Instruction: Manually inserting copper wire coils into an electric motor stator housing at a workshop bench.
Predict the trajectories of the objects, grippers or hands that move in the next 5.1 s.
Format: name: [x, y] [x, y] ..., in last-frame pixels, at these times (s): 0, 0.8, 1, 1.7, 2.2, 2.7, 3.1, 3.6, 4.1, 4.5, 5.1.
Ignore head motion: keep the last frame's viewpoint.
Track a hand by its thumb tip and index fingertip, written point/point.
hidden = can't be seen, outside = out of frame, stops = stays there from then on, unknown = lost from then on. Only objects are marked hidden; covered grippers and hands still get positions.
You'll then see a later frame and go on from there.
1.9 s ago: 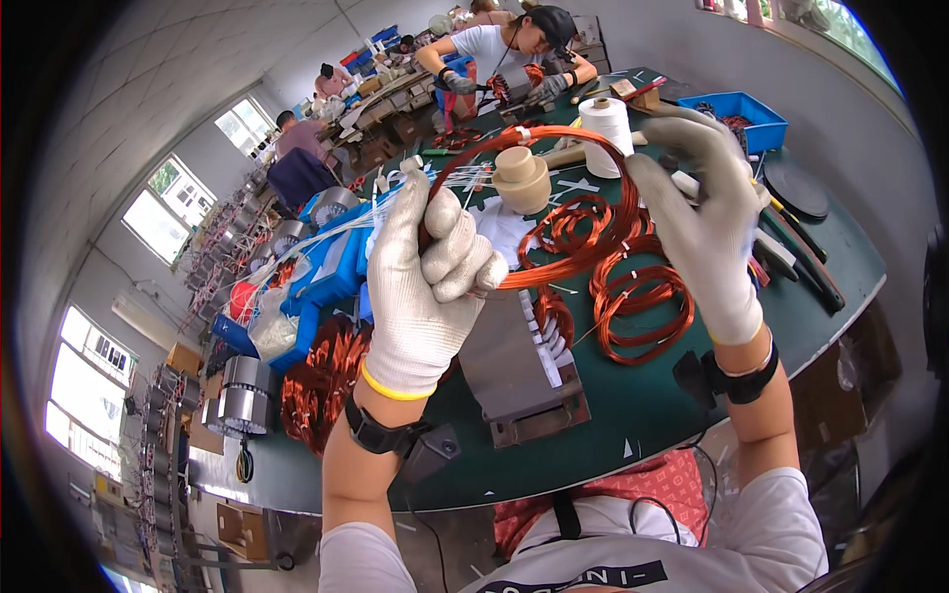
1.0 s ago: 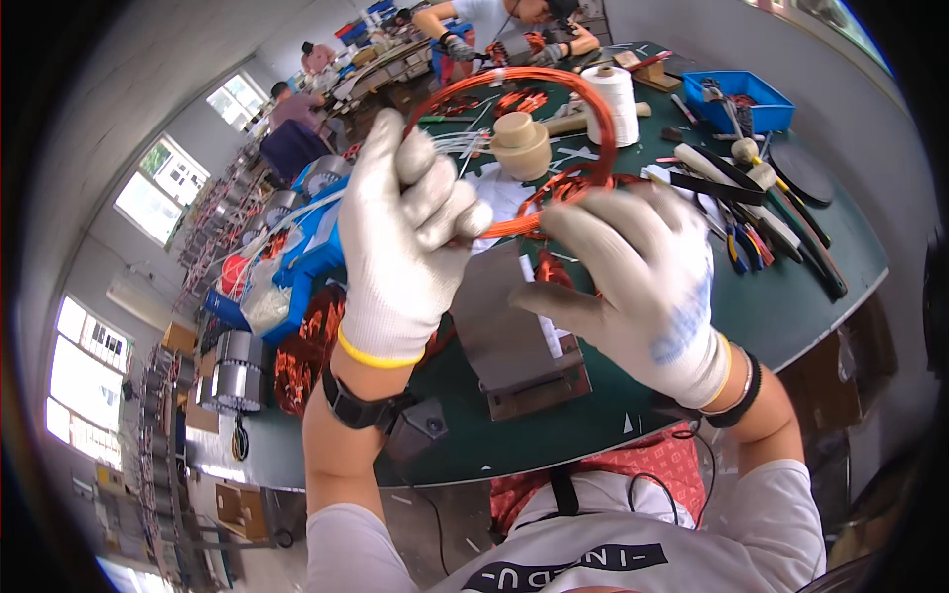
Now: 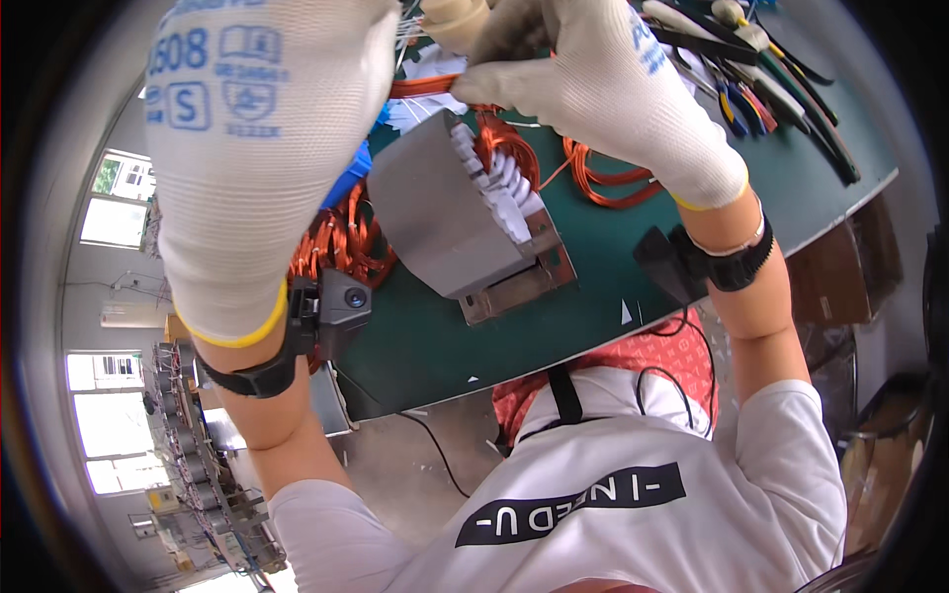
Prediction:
grey metal stator housing: [449, 208] [449, 208] [449, 208] [442, 230] [446, 217] [447, 216] [450, 211] [458, 205] [464, 201] [462, 203] [489, 192]
copper wire coil: [467, 52] [576, 144] [567, 148] [561, 165] [553, 168] [507, 180] [518, 153] [511, 149] [509, 143] [517, 159] [424, 216]
left hand: outside [483, 108]/[503, 93] [276, 182]/[308, 150] [411, 333]/[411, 291] [422, 315]/[424, 270] [402, 281]/[382, 252] [398, 256]/[390, 237] [401, 241]/[383, 223] [421, 236]/[399, 218] [426, 224]/[416, 210] [432, 241]/[430, 233]
right hand: [503, 86]/outside [591, 192]/[546, 109] [581, 198]/[543, 113] [561, 215]/[551, 120] [552, 226]/[521, 143] [628, 228]/[609, 204] [536, 180]/[558, 165] [555, 185]/[558, 156] [548, 170]/[527, 152] [549, 164]/[535, 147] [583, 150]/[591, 149]

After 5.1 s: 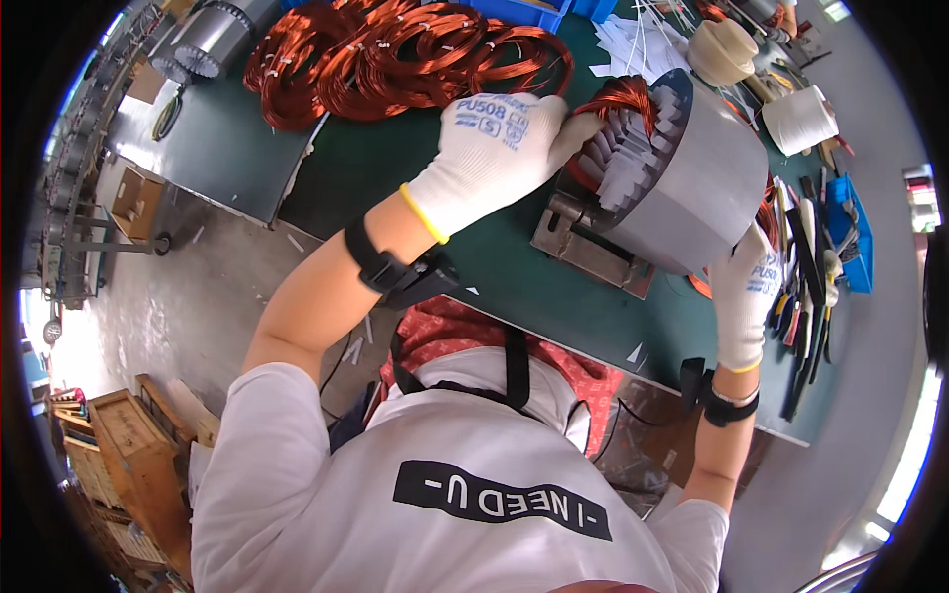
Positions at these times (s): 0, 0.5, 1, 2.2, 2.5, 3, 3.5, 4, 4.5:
grey metal stator housing: [675, 175] [698, 182] [687, 167] [678, 192] [678, 192] [678, 192] [578, 133] [483, 129] [434, 126]
copper wire coil: [605, 119] [621, 122] [624, 117] [600, 133] stops
white insulation paper strip: hidden hidden hidden hidden [817, 123] [860, 247] [719, 244] [705, 243] [695, 243]
left hand: [550, 134]/[557, 125] [581, 142]/[561, 140] [639, 54]/[648, 104] [603, 32]/[615, 33] [802, 144]/[812, 62] [819, 244]/[829, 180] [534, 121]/[534, 100] [468, 179]/[472, 161] [442, 249]/[447, 229]
right hand: [725, 223]/[726, 227] [699, 246]/[706, 227] [748, 160]/[718, 139] [788, 129]/[783, 116] [853, 201]/[838, 152] [843, 266]/[840, 196] [711, 252]/[707, 249] [689, 250]/[687, 240] [678, 253]/[676, 250]

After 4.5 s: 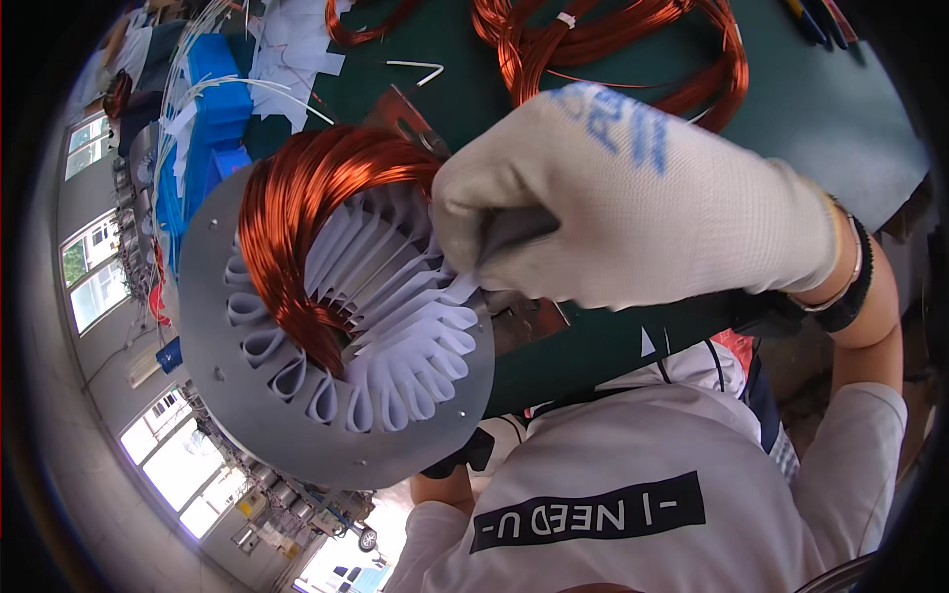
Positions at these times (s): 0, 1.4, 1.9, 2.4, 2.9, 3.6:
grey metal stator housing: [338, 326] [340, 360] [347, 322] [371, 246] [378, 231] [323, 483]
copper wire coil with white lead sleeve: [638, 59] [638, 59] [638, 59] [638, 59] [613, 34] hidden
white insulation paper strip: [472, 279] [462, 273] [451, 286] [466, 284] stops
left hand: [437, 377]/[424, 362] [452, 361]/[437, 343] [451, 363]/[436, 344] [385, 328]/[366, 309] [292, 311]/[296, 266] unknown
right hand: [504, 267]/[499, 262] [522, 291]/[503, 269] [509, 265]/[502, 260] [505, 187]/[472, 167] [580, 31]/[549, 9] unknown

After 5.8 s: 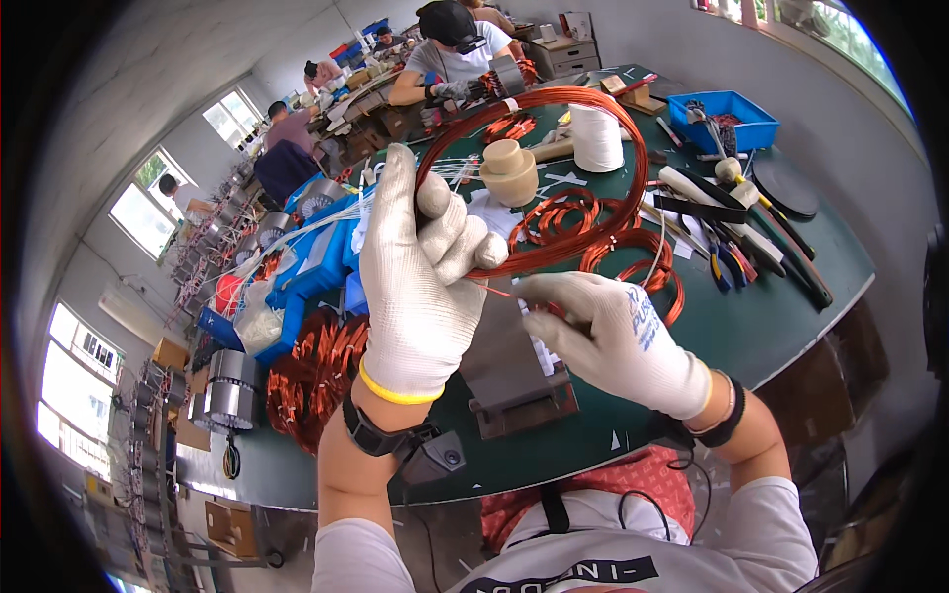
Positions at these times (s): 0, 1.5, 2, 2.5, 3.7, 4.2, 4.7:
grey metal stator housing: [507, 348] [507, 348] [507, 348] [507, 348] [477, 352] stops
copper wire coil with white lead sleeve: [529, 181] [585, 236] [631, 221] [597, 296] [574, 328] [570, 329] [589, 311]
left hand: [385, 146]/[422, 209] [501, 203]/[552, 161] [551, 306]/[550, 302] [477, 232]/[479, 211] [483, 435]/[473, 435] [481, 431]/[469, 418] [354, 372]/[390, 347]
right hand: [536, 322]/[537, 297] [561, 288]/[567, 172] [632, 217]/[647, 129] [600, 331]/[570, 268] [555, 361]/[578, 280] [549, 363]/[573, 283] [575, 336]/[589, 273]

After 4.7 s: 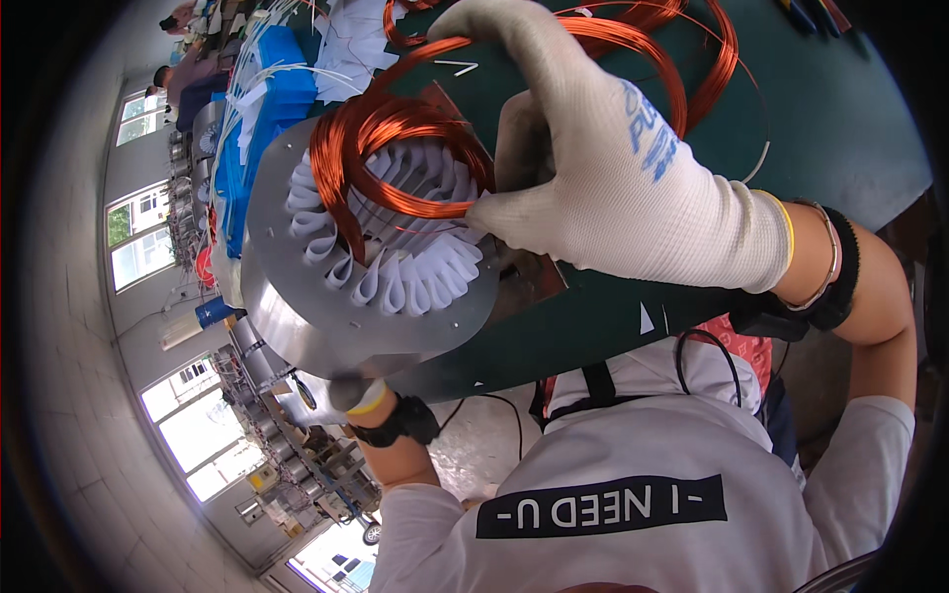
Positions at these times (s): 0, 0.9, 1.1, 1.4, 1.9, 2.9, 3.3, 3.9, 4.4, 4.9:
grey metal stator housing: [368, 249] [368, 241] [372, 232] [372, 233] [381, 213] [373, 249] [374, 261] [442, 179] [465, 129] [484, 111]
copper wire coil with white lead sleeve: [504, 119] [499, 124] [507, 109] [432, 146] [447, 119] [420, 148] [419, 164] [376, 204] [344, 240] [352, 237]
left hand: [267, 364]/[294, 288] [306, 324]/[322, 257] [329, 370]/[330, 294] [329, 331]/[346, 283] [369, 299]/[360, 275] [364, 305]/[357, 290] [355, 335]/[331, 319] [413, 310]/[392, 294] [433, 314]/[382, 274] [422, 299]/[405, 296]
right hand: [495, 183]/[460, 36] [489, 220]/[407, 123] [508, 222]/[390, 142] [624, 280]/[509, 248] [492, 226]/[505, 196] [482, 246]/[475, 213] [500, 273]/[492, 254] [622, 405]/[594, 358] [478, 333]/[392, 248] [663, 156]/[588, 88]

